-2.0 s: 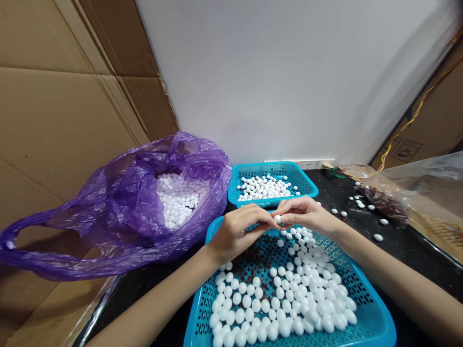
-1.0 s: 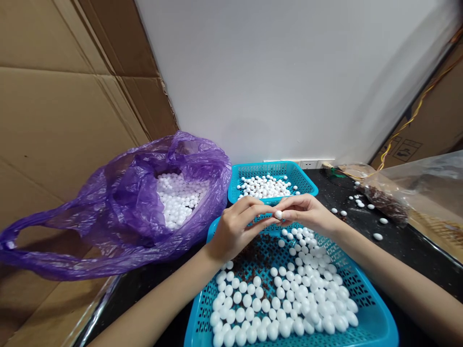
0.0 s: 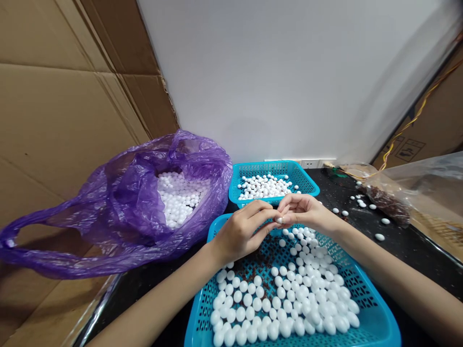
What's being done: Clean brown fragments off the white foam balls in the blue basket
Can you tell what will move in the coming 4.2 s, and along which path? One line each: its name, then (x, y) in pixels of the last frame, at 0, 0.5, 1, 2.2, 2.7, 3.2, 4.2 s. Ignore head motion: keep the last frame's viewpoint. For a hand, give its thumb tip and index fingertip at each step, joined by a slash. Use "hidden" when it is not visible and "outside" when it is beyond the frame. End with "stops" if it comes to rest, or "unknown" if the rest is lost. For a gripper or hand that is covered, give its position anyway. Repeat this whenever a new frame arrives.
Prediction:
white foam ball: (279, 220) (281, 218) (276, 211) hidden hidden hidden hidden
left hand: (275, 224)/(284, 219) (281, 227)/(288, 214) (271, 215)/(276, 209) (264, 238)/(269, 241) (258, 256)/(264, 251) (260, 256)/(264, 254) (274, 241)/(276, 244)
right hand: (283, 221)/(279, 213) (284, 220)/(283, 209) (282, 215)/(281, 208) (277, 243)/(278, 244) (283, 246)/(274, 237) (285, 236)/(276, 233) (288, 247)/(291, 245)

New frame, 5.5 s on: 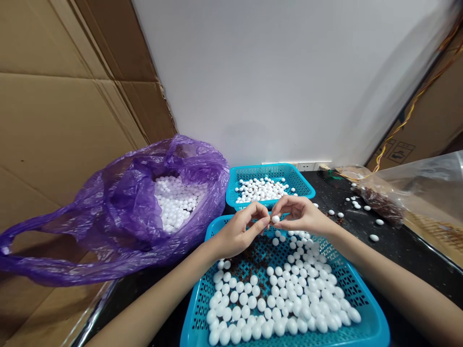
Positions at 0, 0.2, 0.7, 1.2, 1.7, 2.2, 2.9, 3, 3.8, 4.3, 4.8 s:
white foam ball: (276, 220) (276, 219) (275, 221) (275, 222) (275, 221) (275, 220) (275, 224) (273, 246) hidden hidden hidden
left hand: (270, 220)/(270, 223) (269, 218)/(270, 222) (269, 219)/(271, 223) (269, 220)/(270, 223) (270, 219)/(270, 221) (270, 219)/(270, 219) (262, 211)/(261, 210) (260, 209)/(259, 208) (268, 233)/(271, 235) (261, 246)/(268, 247) (265, 254)/(269, 254)
right hand: (278, 229)/(278, 217) (278, 228)/(278, 218) (278, 229)/(276, 219) (278, 229)/(275, 219) (277, 228)/(275, 218) (278, 226)/(274, 216) (276, 232)/(276, 226) (277, 252)/(274, 246) (276, 211)/(274, 209) (283, 242)/(275, 238) (282, 243)/(275, 237)

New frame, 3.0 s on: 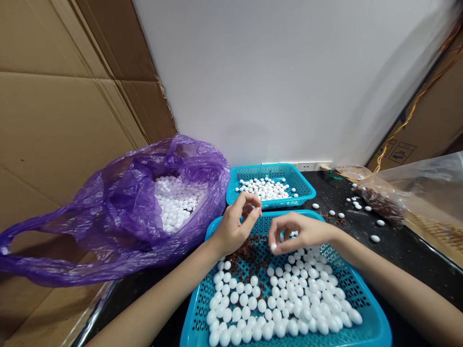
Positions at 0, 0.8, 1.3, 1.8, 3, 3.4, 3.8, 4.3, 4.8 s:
white foam ball: (277, 241) (277, 241) (277, 241) (278, 239) (275, 237) (275, 234) (279, 212) (280, 212) (276, 212)
left hand: (261, 209)/(260, 209) (268, 234)/(272, 236) (261, 247)/(269, 247) (265, 254)/(270, 255) (265, 256)/(264, 258) (270, 245)/(268, 248) (273, 228)/(276, 223) (272, 222)/(273, 223) (271, 221)/(268, 221)
right hand: (278, 252)/(275, 246) (276, 212)/(275, 209) (283, 243)/(276, 239) (282, 243)/(275, 238) (280, 242)/(273, 236) (279, 240)/(274, 235) (278, 215)/(279, 211) (279, 216)/(277, 210) (279, 215)/(271, 209)

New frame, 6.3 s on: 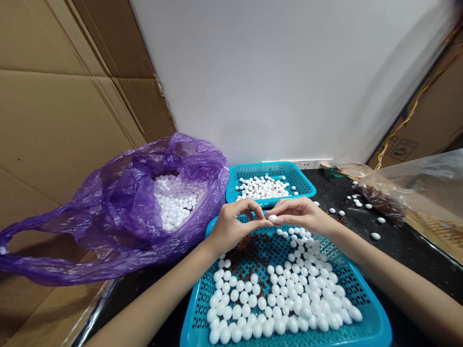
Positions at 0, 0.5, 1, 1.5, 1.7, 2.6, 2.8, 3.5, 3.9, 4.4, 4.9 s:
white foam ball: (272, 219) (272, 218) (271, 208) (271, 208) (272, 206) hidden hidden hidden hidden hidden hidden
white foam ball: (279, 231) (279, 231) (279, 231) (279, 231) (279, 231) (279, 231) (278, 233) (276, 237) (276, 241) (276, 225) (275, 206)
left hand: (270, 222)/(263, 219) (269, 220)/(261, 220) (269, 219)/(260, 219) (252, 202)/(246, 208) (252, 203)/(247, 208) (261, 214)/(263, 214) (263, 236)/(269, 238) (263, 249)/(269, 248) (260, 246)/(262, 249) (272, 230)/(272, 227) (270, 221)/(269, 220)
right hand: (277, 223)/(269, 215) (276, 221)/(268, 214) (276, 214)/(269, 198) (276, 213)/(269, 200) (276, 213)/(268, 202) (275, 218)/(269, 218) (279, 226)/(283, 228) (280, 242)/(278, 236) (282, 245)/(279, 241) (275, 227)/(273, 222) (277, 207)/(273, 206)

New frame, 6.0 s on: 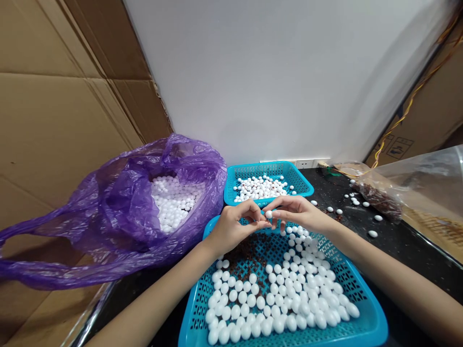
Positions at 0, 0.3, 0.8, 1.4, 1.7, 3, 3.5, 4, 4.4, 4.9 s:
white foam ball: (268, 214) (269, 215) (269, 217) (269, 221) (269, 224) (275, 175) hidden hidden hidden hidden
left hand: (270, 225)/(259, 222) (270, 224)/(259, 220) (269, 226)/(273, 214) (269, 228)/(272, 219) (270, 229)/(273, 222) (249, 199)/(253, 198) (261, 231)/(262, 235) (256, 239)/(258, 242) (257, 242)/(259, 246) (258, 248)/(265, 249)
right hand: (273, 215)/(265, 214) (273, 216)/(265, 213) (274, 219)/(267, 211) (274, 224)/(267, 215) (273, 227)/(267, 219) (282, 191)/(283, 174) (272, 220)/(269, 220) (274, 229)/(270, 231) (283, 250)/(278, 252) (292, 272)/(284, 262)

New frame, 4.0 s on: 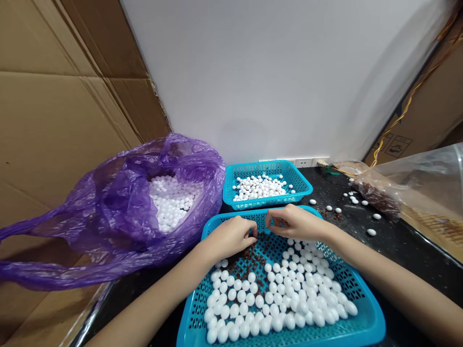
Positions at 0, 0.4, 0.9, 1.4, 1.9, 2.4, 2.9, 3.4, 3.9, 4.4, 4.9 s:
white foam ball: hidden hidden (286, 255) (283, 236) (274, 211) (272, 209) (270, 211) (270, 211) (268, 212) (268, 211) (265, 224)
left hand: (255, 238)/(257, 241) (256, 242)/(258, 245) (257, 247)/(263, 249) (259, 236)/(265, 236) (263, 226)/(268, 229) (261, 220)/(263, 222) (261, 221)/(263, 224) (264, 219)/(260, 222) (263, 219)/(252, 227) (261, 217)/(252, 223) (258, 210)/(251, 214)
right hand: (273, 228)/(269, 231) (282, 249)/(277, 251) (291, 271)/(282, 261) (283, 243)/(282, 235) (276, 214)/(276, 208) (274, 213)/(272, 208) (273, 216)/(270, 210) (274, 214)/(268, 208) (273, 215)/(265, 209) (271, 214)/(266, 210) (269, 232)/(265, 226)

